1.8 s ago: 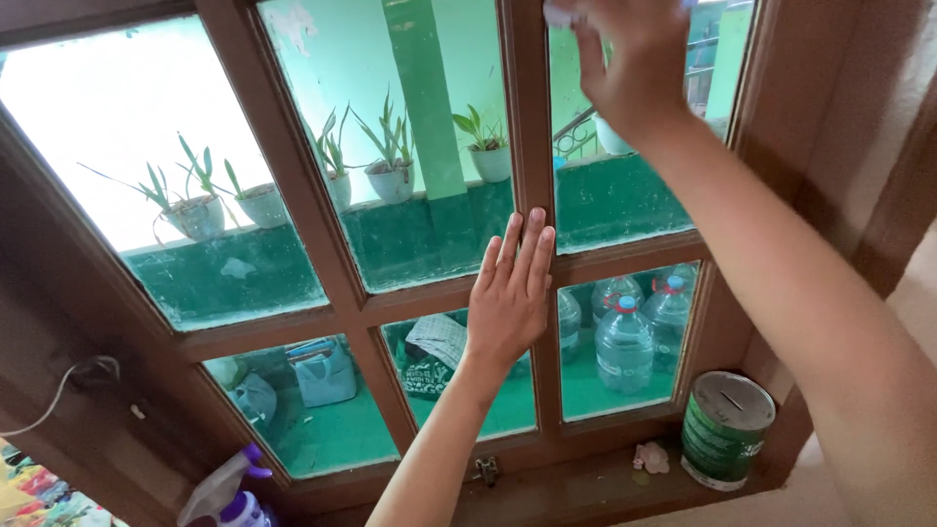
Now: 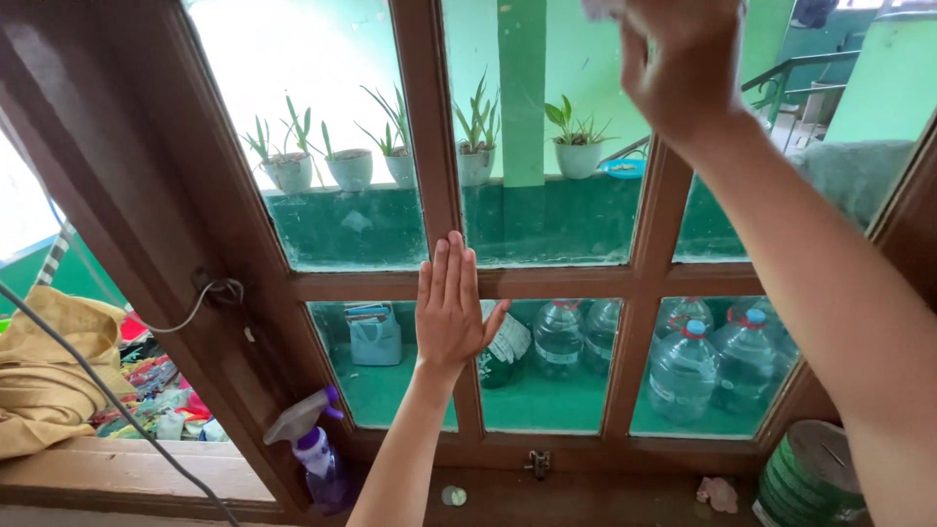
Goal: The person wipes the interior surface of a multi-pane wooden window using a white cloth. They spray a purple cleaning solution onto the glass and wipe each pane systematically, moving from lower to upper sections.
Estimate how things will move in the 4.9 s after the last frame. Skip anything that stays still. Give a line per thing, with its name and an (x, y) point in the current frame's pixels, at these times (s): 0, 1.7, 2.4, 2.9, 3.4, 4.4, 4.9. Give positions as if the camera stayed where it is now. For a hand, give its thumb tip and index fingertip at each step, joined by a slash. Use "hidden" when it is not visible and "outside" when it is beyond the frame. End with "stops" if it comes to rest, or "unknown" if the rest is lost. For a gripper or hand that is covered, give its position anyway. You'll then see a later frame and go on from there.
crumpled white cloth: (602, 9) hidden (566, 258) (545, 116) (526, 5) (499, 243) (458, 120)
right hand: (615, 9)/(596, 20) (624, 38)/(637, 58) (549, 293)/(545, 275) (565, 124)/(542, 109) (528, 11)/(508, 25) (467, 282)/(470, 277) (458, 121)/(460, 117)

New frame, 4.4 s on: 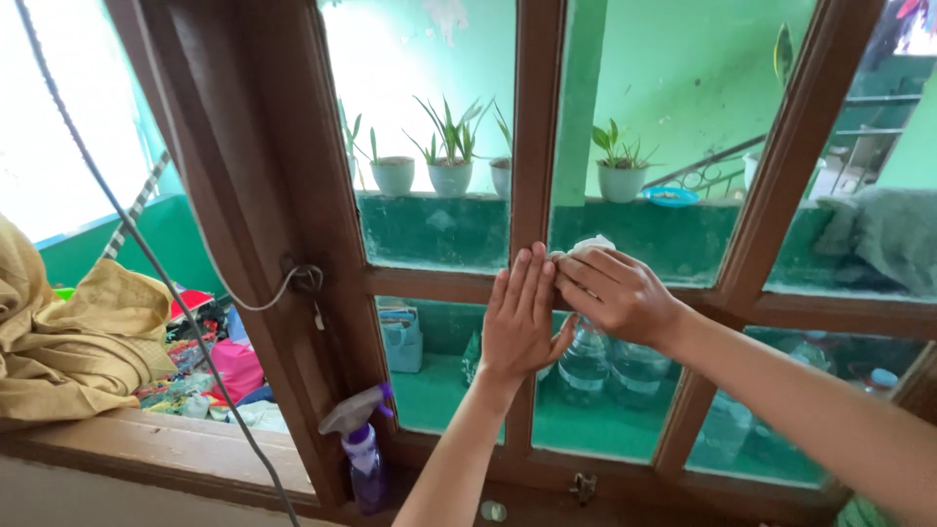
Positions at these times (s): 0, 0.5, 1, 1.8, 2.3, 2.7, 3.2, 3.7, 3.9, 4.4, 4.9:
crumpled white cloth: (589, 247) (561, 124) (567, 3) outside (752, 16) (650, 134) (456, 210) (462, 83) (443, 13) (458, 217) (382, 259)
left hand: (579, 317)/(551, 259) (574, 313)/(547, 260) (570, 311)/(550, 262) (578, 313)/(554, 262) (586, 317)/(558, 261) (567, 326)/(537, 260) (397, 296)/(362, 245) (383, 299)/(351, 242) (380, 298)/(351, 243) (365, 293)/(343, 243) (339, 286)/(343, 252)
right hand: (554, 283)/(553, 279) (563, 125)/(562, 122) outside outside/(704, 1) (769, 8)/(755, 23) (658, 130)/(644, 137) (468, 215)/(452, 217) (494, 121)/(453, 85) (459, 6)/(434, 8) (466, 227)/(457, 215) (382, 270)/(364, 261)

